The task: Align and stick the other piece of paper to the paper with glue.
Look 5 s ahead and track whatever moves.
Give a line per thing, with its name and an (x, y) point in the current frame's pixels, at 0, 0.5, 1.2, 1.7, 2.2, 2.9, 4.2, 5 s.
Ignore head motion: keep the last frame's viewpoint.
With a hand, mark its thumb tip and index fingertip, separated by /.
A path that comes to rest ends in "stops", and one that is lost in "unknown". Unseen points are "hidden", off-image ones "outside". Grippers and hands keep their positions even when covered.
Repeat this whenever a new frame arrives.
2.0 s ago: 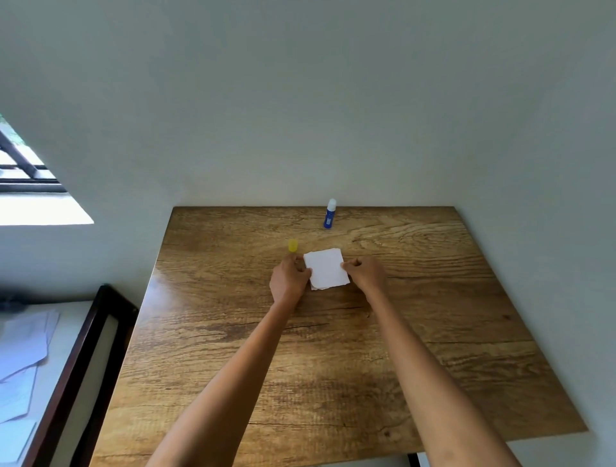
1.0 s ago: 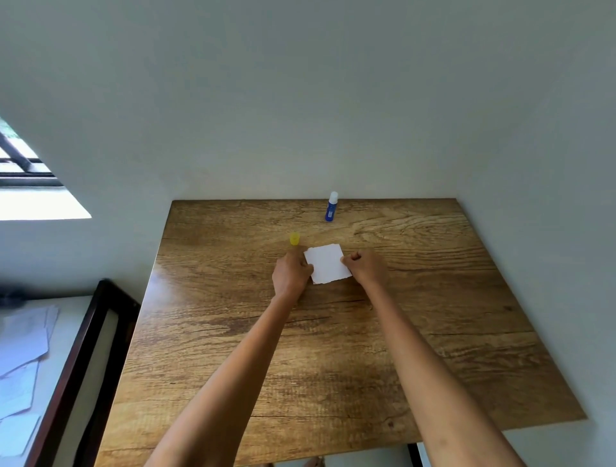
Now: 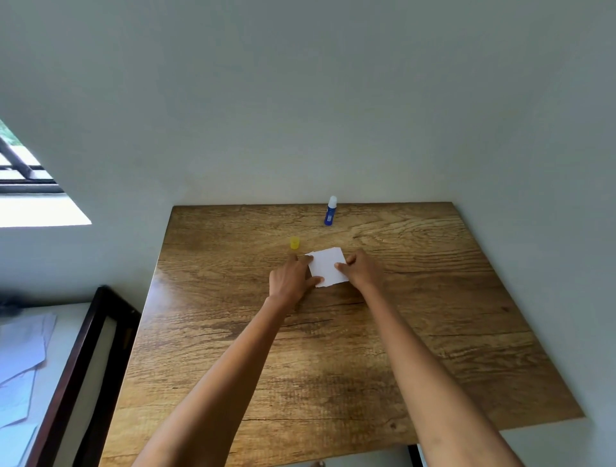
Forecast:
white paper squares: (327, 267) (332, 269) (331, 269) (336, 267) (338, 270) (326, 259) (317, 256) (321, 259)
yellow glue stick cap: (295, 244) (288, 241) (275, 233) stops
left hand: (320, 276)/(307, 254) (329, 270)/(314, 248) (323, 254)/(318, 251) (318, 254)/(318, 251) (328, 245)/(321, 256) (314, 235)/(311, 237) (306, 227)/(307, 230) (332, 232)/(330, 236)
right hand: (336, 263)/(348, 262) (339, 264)/(349, 261) (337, 256)/(347, 253) (346, 244)/(344, 256) (343, 247)/(345, 261) (348, 247)/(346, 248) (337, 252)/(336, 254) (335, 249)/(334, 251)

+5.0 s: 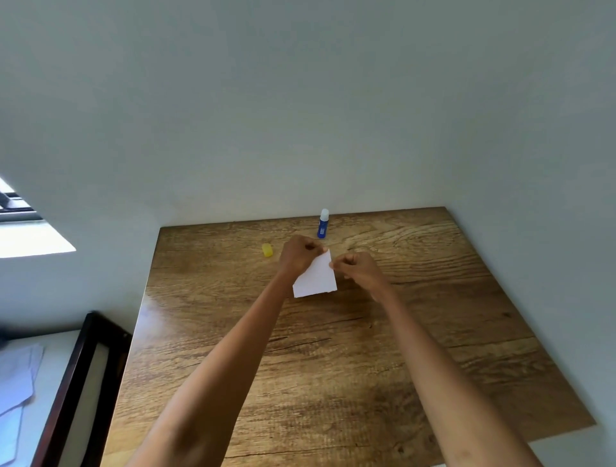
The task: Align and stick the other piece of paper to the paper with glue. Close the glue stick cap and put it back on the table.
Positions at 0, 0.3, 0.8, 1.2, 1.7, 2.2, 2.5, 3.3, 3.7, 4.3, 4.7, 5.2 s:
white paper squares: (316, 275) (312, 266) (325, 268) (335, 262) (331, 260) (328, 264) (343, 268) (359, 269) (352, 271) stops
blue glue stick: (322, 224) (322, 224) (322, 224) (322, 224) (322, 224) (322, 224) (322, 224) (322, 224) (322, 224) (330, 221) (319, 193) (291, 150)
left hand: (325, 246)/(323, 250) (311, 236)/(311, 239) (308, 243)/(305, 247) (313, 264)/(309, 263) (311, 259)/(306, 258) (308, 251)/(306, 254) (319, 258)/(314, 253) (338, 260)/(335, 251) (319, 231)/(307, 217) (324, 220)/(327, 215) (320, 187)/(321, 181) (287, 145)/(299, 133)
right hand: (329, 263)/(329, 266) (332, 273)/(330, 276) (342, 262)/(341, 262) (354, 250)/(356, 251) (345, 255)/(347, 255) (347, 253)/(344, 255) (360, 255)/(360, 256) (375, 255)/(376, 255) (336, 234)/(333, 225) (325, 223)/(324, 217) (312, 199)/(313, 187) (288, 173)/(286, 164)

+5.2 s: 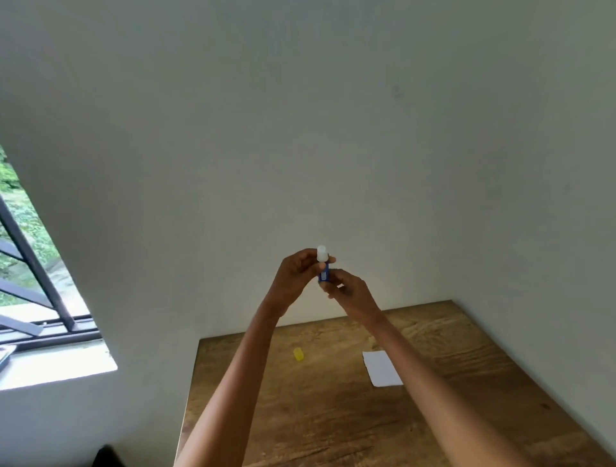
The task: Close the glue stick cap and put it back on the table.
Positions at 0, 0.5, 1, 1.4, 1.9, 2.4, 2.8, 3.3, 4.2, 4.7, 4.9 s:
blue glue stick: (323, 266) (326, 262) (319, 254) (315, 252) (318, 252) (317, 251) (317, 254) (316, 254) (314, 263) (312, 264) (311, 269)
left hand: (322, 263)/(330, 255) (324, 261)/(331, 251) (317, 252)/(323, 239) (313, 250)/(317, 237) (315, 249)/(321, 236) (315, 248)/(321, 234) (315, 251)/(321, 238) (314, 251)/(320, 237) (311, 261)/(317, 249) (309, 263)/(315, 251) (308, 266)/(313, 255)
right hand: (321, 283)/(318, 276) (316, 278)/(315, 268) (312, 270)/(310, 264) (305, 266)/(314, 263) (309, 267)/(313, 262) (307, 263)/(311, 257) (307, 268)/(317, 261) (308, 267)/(310, 261) (306, 277)/(308, 272) (305, 277)/(307, 273) (301, 280)/(315, 283)

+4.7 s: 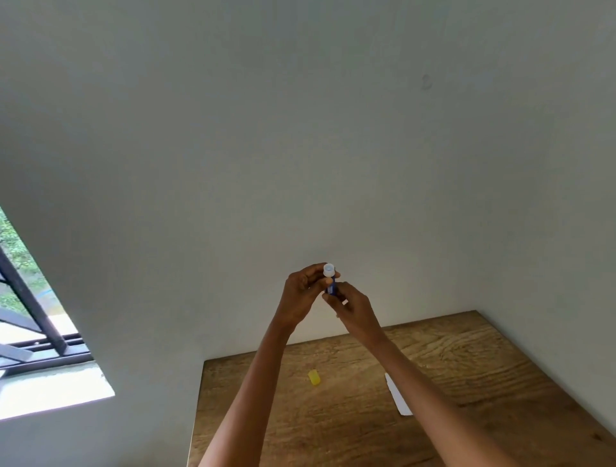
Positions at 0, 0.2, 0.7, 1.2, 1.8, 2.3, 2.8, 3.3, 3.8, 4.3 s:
white paper squares: (400, 397) (400, 397) (400, 397) (400, 397) (400, 397) (400, 397) (400, 397) (400, 397) (411, 393) (401, 347)
blue glue stick: (330, 280) (329, 285) (306, 330) (310, 338) (316, 329) (319, 329) (324, 332) (359, 363) (374, 376) (360, 348)
yellow glue stick cap: (314, 377) (314, 377) (322, 350) (330, 322) (325, 316) (318, 307) (322, 313) (356, 349) (374, 363) (362, 334)
left hand: (328, 279)/(334, 265) (326, 283)/(332, 270) (309, 326)/(310, 315) (315, 331)/(316, 327) (321, 325)/(327, 323) (318, 315)/(329, 315) (321, 318)/(331, 317) (358, 358)/(353, 351) (373, 372)/(368, 363) (361, 343)/(357, 335)
right hand: (323, 295)/(324, 290) (318, 298)/(333, 301) (298, 377)/(313, 358) (332, 325)/(327, 322) (326, 316)/(320, 306) (314, 357)/(318, 296) (317, 351)/(318, 305) (403, 366)/(410, 351) (413, 396)/(431, 384) (411, 341)/(417, 347)

